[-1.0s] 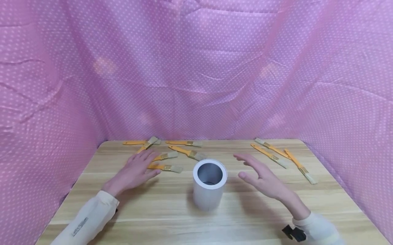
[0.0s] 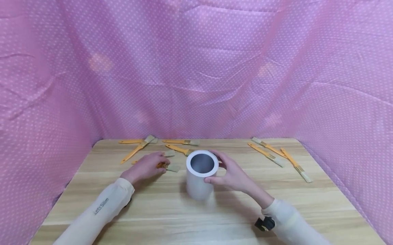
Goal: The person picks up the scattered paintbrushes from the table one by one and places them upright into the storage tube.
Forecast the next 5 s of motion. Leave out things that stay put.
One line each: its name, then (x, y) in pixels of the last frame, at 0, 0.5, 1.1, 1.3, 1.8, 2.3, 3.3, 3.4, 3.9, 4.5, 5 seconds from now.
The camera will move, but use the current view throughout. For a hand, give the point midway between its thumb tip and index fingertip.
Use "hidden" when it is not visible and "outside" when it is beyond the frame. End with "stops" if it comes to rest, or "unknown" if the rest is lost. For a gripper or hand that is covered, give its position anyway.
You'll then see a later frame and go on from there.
white cylindrical storage tube: (201, 176) (196, 168) (194, 166) stops
orange-handled paintbrush: (159, 166) (157, 161) (163, 141) (168, 137) (184, 135) (187, 138) (201, 158) stops
left hand: (166, 167) (164, 162) (165, 142) (169, 138) (181, 135) (184, 136) (180, 142) (178, 141) (163, 149) (162, 155) (162, 155)
right hand: (204, 165) (198, 158) stops

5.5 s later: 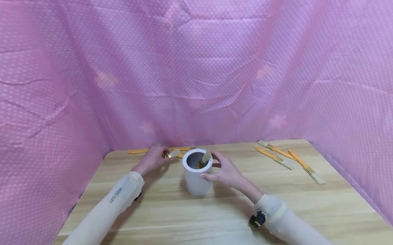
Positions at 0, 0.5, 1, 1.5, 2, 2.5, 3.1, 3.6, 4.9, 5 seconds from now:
orange-handled paintbrush: (163, 157) (167, 146) (178, 137) (194, 146) (201, 157) (203, 160) stops
left hand: (171, 158) (172, 146) (182, 133) (192, 143) (198, 155) (198, 154) (174, 145) (157, 150) (148, 154) (149, 154)

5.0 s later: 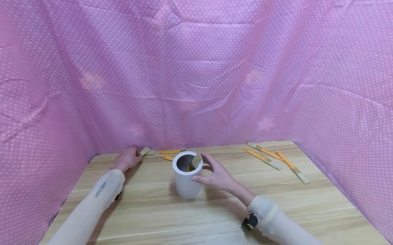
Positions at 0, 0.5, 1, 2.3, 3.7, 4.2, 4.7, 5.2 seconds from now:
orange-handled paintbrush: (137, 157) (142, 148) (155, 141) (193, 160) (190, 163) stops
orange-handled paintbrush: (146, 153) (146, 153) (146, 153) (146, 153) (146, 153) (140, 155) (139, 157) (143, 155)
left hand: (138, 157) (146, 147) (161, 138) (191, 161) (148, 149) (141, 157) stops

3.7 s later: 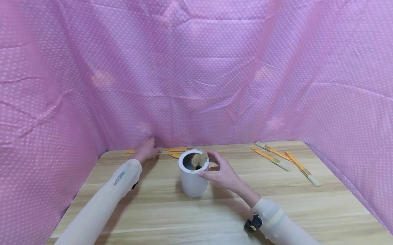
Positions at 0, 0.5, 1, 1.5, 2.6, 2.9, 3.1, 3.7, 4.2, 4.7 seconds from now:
orange-handled paintbrush: (144, 151) (146, 151) (145, 153) (148, 152) (178, 140) (183, 139) (182, 139) (189, 159) (192, 161) (192, 162)
left hand: (155, 146) (149, 153) (150, 152) (150, 151) (178, 136) (178, 133) (176, 134) (185, 158) (190, 163) (191, 165)

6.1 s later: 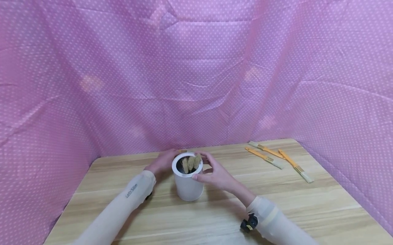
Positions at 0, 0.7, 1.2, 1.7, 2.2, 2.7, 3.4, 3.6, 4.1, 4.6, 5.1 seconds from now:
orange-handled paintbrush: hidden hidden (173, 156) (172, 148) (178, 139) (182, 137) (183, 158) (184, 160) (179, 156) (180, 164) (179, 165)
left hand: (185, 158) (185, 161) (175, 159) (169, 149) (174, 142) (179, 139) (182, 160) (181, 160) (181, 157) (178, 154) (175, 142)

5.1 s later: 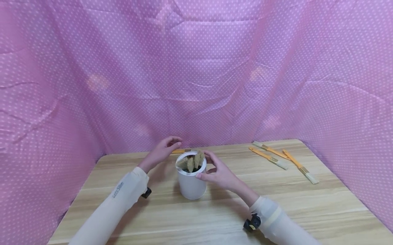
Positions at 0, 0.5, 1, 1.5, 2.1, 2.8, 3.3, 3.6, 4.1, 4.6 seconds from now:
orange-handled paintbrush: (182, 151) (182, 151) (183, 150) (184, 150) (186, 144) (185, 134) (183, 145) (178, 147) (177, 157) (177, 159)
left hand: (179, 142) (184, 150) (182, 152) (181, 151) (186, 142) (186, 132) (183, 143) (180, 148) (177, 159) (177, 158)

